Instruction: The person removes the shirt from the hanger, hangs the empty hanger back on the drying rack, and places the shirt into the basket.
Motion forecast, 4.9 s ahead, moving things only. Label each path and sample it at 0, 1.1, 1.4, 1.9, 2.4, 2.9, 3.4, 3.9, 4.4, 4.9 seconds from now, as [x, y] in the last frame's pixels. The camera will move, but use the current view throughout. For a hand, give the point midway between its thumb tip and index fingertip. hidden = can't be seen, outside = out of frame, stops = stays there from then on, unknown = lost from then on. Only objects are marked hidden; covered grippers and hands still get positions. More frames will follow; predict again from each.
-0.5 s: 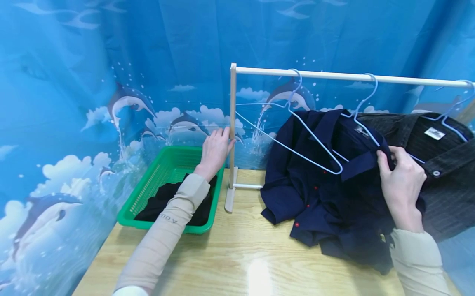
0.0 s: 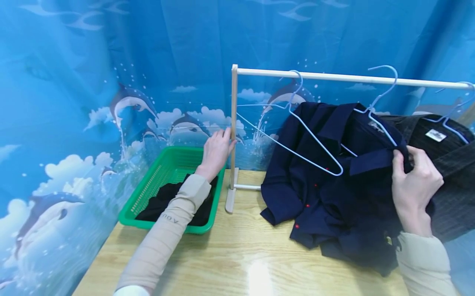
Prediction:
navy blue polo shirt: [344, 185] [329, 206] [329, 208] [332, 211] [332, 212] [332, 212] [330, 213] [328, 212] [324, 211] [319, 209]
light blue wire hanger: [368, 124] [344, 177] [345, 181] [346, 190] [345, 192] [344, 194] [339, 194] [330, 193] [318, 190] [306, 191]
right hand: [403, 147] [381, 197] [381, 204] [384, 214] [383, 217] [384, 218] [378, 217] [369, 215] [357, 212] [344, 212]

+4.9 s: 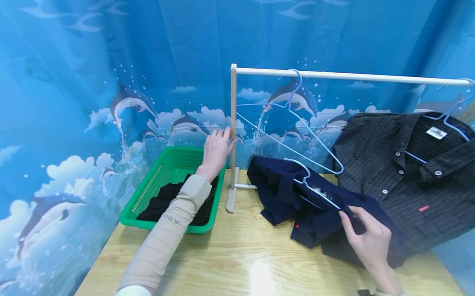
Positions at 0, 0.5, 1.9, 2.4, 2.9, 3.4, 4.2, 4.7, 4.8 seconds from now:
navy blue polo shirt: [319, 208] [314, 209] [303, 209] [295, 208] [283, 208] [279, 209] [282, 212] [278, 216] [278, 215]
light blue wire hanger: [306, 190] [296, 193] [292, 191] [294, 183] [285, 181] [276, 181] [272, 184] [268, 186] [267, 186]
left hand: [234, 138] [234, 138] [233, 165] [219, 172] [209, 183] [209, 191] [227, 187] [240, 182] [238, 182]
right hand: [344, 210] [336, 213] [332, 207] [332, 197] [323, 191] [314, 188] [308, 188] stops

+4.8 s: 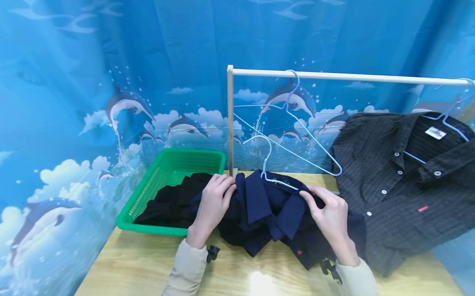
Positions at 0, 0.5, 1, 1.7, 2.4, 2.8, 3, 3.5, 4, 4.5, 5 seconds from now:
light blue wire hanger: [265, 188] [258, 185] [257, 184] [260, 182] [259, 186] [261, 192] [261, 192] [263, 191] [273, 187] [296, 180] [339, 186]
left hand: [236, 184] [228, 183] [228, 183] [227, 184] [227, 184] [231, 187] [231, 187] [230, 188] [229, 186] [218, 181] [208, 178]
right hand: [304, 190] [321, 183] [323, 184] [340, 184] [318, 189] [308, 200] [310, 199] [312, 198] [323, 195] [349, 192] [400, 209]

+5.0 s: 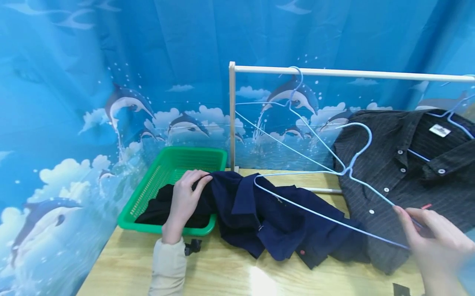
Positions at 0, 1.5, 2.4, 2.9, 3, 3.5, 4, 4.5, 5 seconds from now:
navy blue polo shirt: [278, 218] [276, 219] [277, 221] [277, 221] [277, 221] [280, 223] [284, 225] [279, 221] [280, 225]
light blue wire hanger: [344, 185] [361, 122] [331, 130] stops
left hand: [210, 177] [214, 178] [215, 178] [216, 179] [216, 179] [232, 185] [244, 194] [238, 189] [248, 195]
right hand: [405, 208] [413, 154] [378, 152] [338, 159] [324, 162] [259, 187] [245, 195] [277, 186] [296, 214]

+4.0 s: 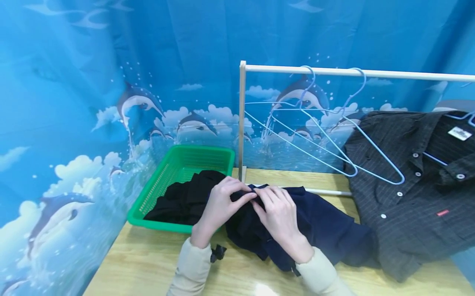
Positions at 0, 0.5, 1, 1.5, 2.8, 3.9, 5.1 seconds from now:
navy blue polo shirt: [293, 226] [288, 223] [288, 226] [291, 227] [286, 225] [287, 227] [281, 225]
left hand: [252, 194] [246, 189] [256, 195] [280, 219] [279, 228] [287, 231] [264, 229]
right hand: [253, 195] [286, 187] [304, 216] [306, 224] [334, 197] [304, 229] [295, 223]

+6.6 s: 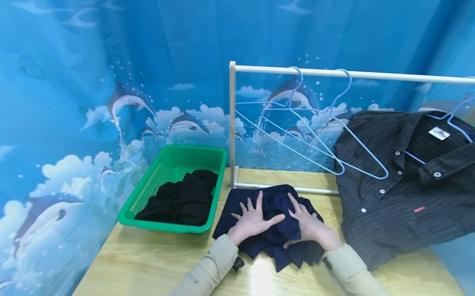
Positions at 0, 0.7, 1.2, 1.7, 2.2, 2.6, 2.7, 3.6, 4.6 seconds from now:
navy blue polo shirt: [273, 224] [274, 223] [274, 231] [273, 228] [259, 195] [221, 174] [215, 172] [190, 168] [191, 168]
left hand: [271, 205] [266, 220] [266, 225] [265, 217] [248, 184] [207, 162] [200, 158] [176, 162] [177, 163]
right hand: [282, 226] [283, 222] [287, 226] [288, 221] [274, 193] [233, 176] [226, 173] [194, 167] [195, 175]

